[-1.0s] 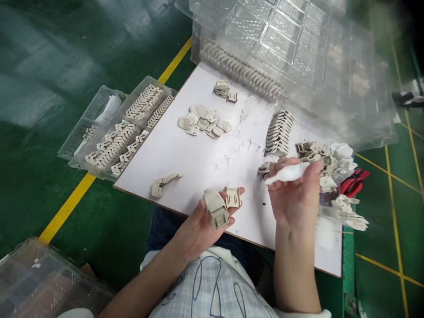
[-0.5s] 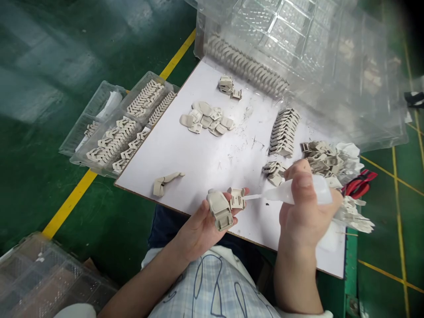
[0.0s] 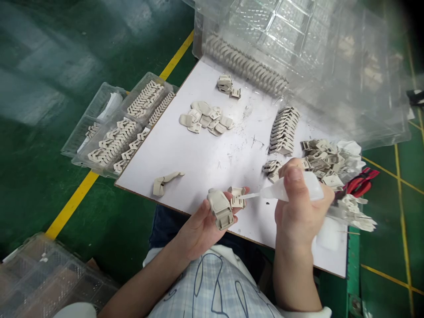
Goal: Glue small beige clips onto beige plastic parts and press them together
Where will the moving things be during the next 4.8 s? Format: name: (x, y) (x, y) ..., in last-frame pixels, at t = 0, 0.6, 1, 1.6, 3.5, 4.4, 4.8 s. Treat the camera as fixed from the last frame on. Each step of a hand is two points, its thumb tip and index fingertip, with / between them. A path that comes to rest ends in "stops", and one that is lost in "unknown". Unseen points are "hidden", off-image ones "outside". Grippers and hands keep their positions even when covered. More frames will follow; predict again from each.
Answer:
white squeeze glue bottle: (295, 188) (292, 188) (294, 187) (314, 186) (252, 177) stops
beige angled plastic part: (221, 209) (222, 209) (221, 209) (221, 209) (236, 206) stops
small beige slotted clip: (238, 197) (239, 197) (239, 197) (240, 197) (251, 201) stops
thin metal needle tool: hidden hidden hidden hidden (329, 220) (294, 210) (423, 239)
left hand: (207, 194)/(229, 196) (209, 194)/(230, 196) (208, 196)/(229, 196) (209, 196)/(228, 196) (224, 191)/(243, 194) (224, 192)/(242, 193) (226, 190)/(238, 192)
right hand: (289, 169)/(292, 200) (282, 168)/(286, 198) (286, 167)/(292, 199) (337, 172)/(304, 191) (360, 209)/(345, 220) (339, 202)/(329, 213) outside

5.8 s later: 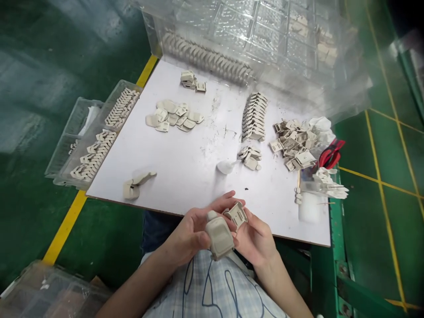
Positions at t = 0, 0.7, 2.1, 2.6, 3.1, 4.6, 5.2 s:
beige angled plastic part: (219, 235) (213, 195) (219, 204) (218, 208) (214, 220) (140, 184) (139, 189)
small beige slotted clip: (237, 216) (225, 203) (218, 218) (217, 222) (213, 229) (135, 198) (135, 196)
beige rounded plastic part: (252, 163) (252, 163) (252, 163) (252, 163) (252, 163) (252, 163) (254, 188)
left hand: (212, 231)/(236, 231) (209, 196)/(214, 187) (211, 212)/(221, 214) (214, 217)/(223, 220) (201, 217)/(210, 208) (151, 203)/(140, 185) (198, 219)/(215, 218)
right hand: (246, 204)/(229, 212) (223, 213)/(226, 194) (219, 217)/(220, 202) (220, 221)/(220, 209) (219, 228)/(211, 208) (252, 176)/(253, 173) (257, 187)/(263, 187)

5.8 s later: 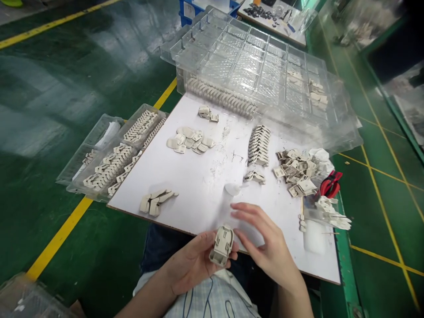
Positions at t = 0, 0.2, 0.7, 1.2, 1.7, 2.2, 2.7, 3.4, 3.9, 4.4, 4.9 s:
white squeeze glue bottle: (232, 189) (233, 189) (279, 193) (274, 213) (272, 212) (270, 211) (268, 210) (272, 219) (275, 219) (284, 206) (230, 179)
beige rounded plastic part: (222, 246) (217, 232) (221, 224) (220, 224) (221, 224) (222, 225) (222, 225) (223, 224) (223, 224) (223, 223) (209, 227)
left hand: (216, 231)/(231, 239) (213, 228)/(224, 220) (219, 218)/(228, 211) (222, 218)/(231, 215) (223, 219)/(232, 216) (223, 220)/(232, 217) (223, 219)/(233, 216) (223, 219)/(234, 216) (223, 219)/(234, 216) (222, 219)/(233, 215) (205, 223)/(222, 217)
right hand: (239, 225)/(233, 217) (236, 194)/(242, 191) (290, 196)/(277, 193) (267, 199)/(274, 223) (268, 195)/(269, 218) (265, 195)/(267, 219) (263, 194)/(266, 218) (265, 202)/(270, 225) (266, 203)/(271, 227) (291, 195)/(276, 215) (226, 182)/(231, 187)

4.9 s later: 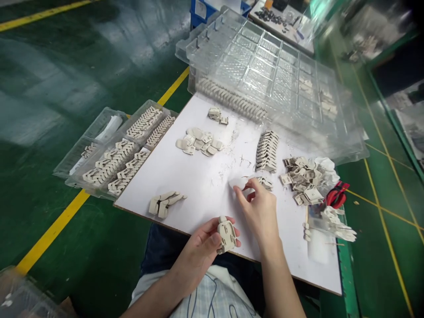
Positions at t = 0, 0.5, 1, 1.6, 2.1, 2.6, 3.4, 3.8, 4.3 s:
thin metal needle tool: (334, 244) (334, 244) (334, 244) (334, 244) (340, 239) (345, 236) (327, 232) (274, 217) (273, 225)
beige rounded plastic part: (227, 235) (204, 222) (197, 222) (189, 232) (220, 273) (242, 241) (236, 231) stops
small flat beige clip: hidden hidden hidden (207, 146) (234, 253) (256, 233) (252, 226) stops
left hand: (221, 231)/(234, 223) (196, 214)/(214, 208) (189, 217)/(208, 209) (177, 233)/(200, 221) (215, 279)/(238, 273) (235, 232)/(250, 232) (229, 222)/(247, 221) stops
right hand: (236, 187)/(241, 192) (267, 185)/(266, 184) (223, 179)/(221, 180) (216, 153)/(210, 155) (235, 244)/(222, 252) (366, 224)/(361, 228) (402, 238)/(368, 245) (310, 209)/(296, 217) (312, 213)/(298, 223)

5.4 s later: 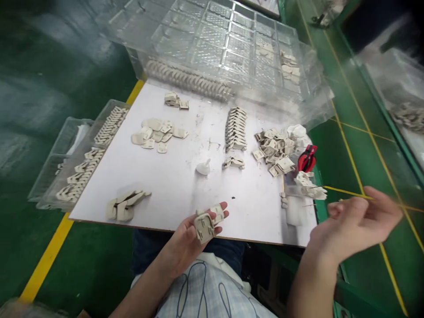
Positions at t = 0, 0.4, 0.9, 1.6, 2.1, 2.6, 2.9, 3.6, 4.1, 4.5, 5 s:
beige rounded plastic part: (203, 227) (181, 257) (165, 284) (185, 212) (188, 214) (198, 216) (204, 222) stops
small flat beige clip: (217, 213) (202, 226) (204, 242) (194, 214) (192, 216) (198, 214) (204, 222) stops
left hand: (194, 223)/(214, 216) (163, 277)/(203, 245) (145, 306)/(190, 268) (186, 218)/(189, 205) (187, 219)/(192, 209) (196, 219)/(202, 219) (201, 225)/(204, 230) (201, 223)/(201, 236) (200, 224)/(206, 230) (201, 226)/(204, 233) (199, 220)/(203, 231)
right hand: (342, 193)/(350, 195) (219, 217)/(214, 224) (208, 236)/(206, 237) (200, 223)/(193, 215) (199, 223)/(194, 217) (204, 220)/(201, 208) (205, 226)/(207, 226) (207, 224)/(208, 227) (206, 224)/(206, 224) (207, 227)/(207, 229) (205, 225)/(207, 229)

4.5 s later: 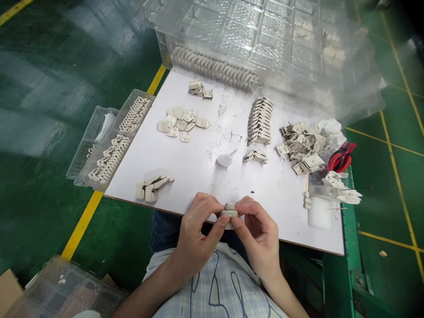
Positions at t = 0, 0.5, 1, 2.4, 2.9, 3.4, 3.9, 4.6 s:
beige rounded plastic part: (229, 213) (227, 211) (226, 210) (228, 204) (226, 204) (226, 205) (227, 207) (223, 203)
small flat beige clip: (229, 213) (227, 211) (226, 210) (228, 203) (225, 205) (225, 206) (226, 208) (221, 204)
crumpled white tissue: (342, 188) (342, 188) (342, 188) (298, 205) (251, 186) (251, 187) (249, 192) (240, 187)
left hand: (226, 214)/(229, 222) (224, 209)/(226, 219) (228, 212)/(226, 219) (228, 203)/(225, 210) (226, 205)/(225, 213) (227, 204)/(225, 215) (227, 206)/(223, 215) (224, 204)/(221, 213)
right hand: (232, 216)/(232, 218) (230, 214)/(231, 218) (235, 214)/(234, 217) (296, 203)/(300, 206) (243, 207)/(230, 205) (243, 208)/(230, 207) (254, 206)/(238, 202) (239, 207)/(229, 204)

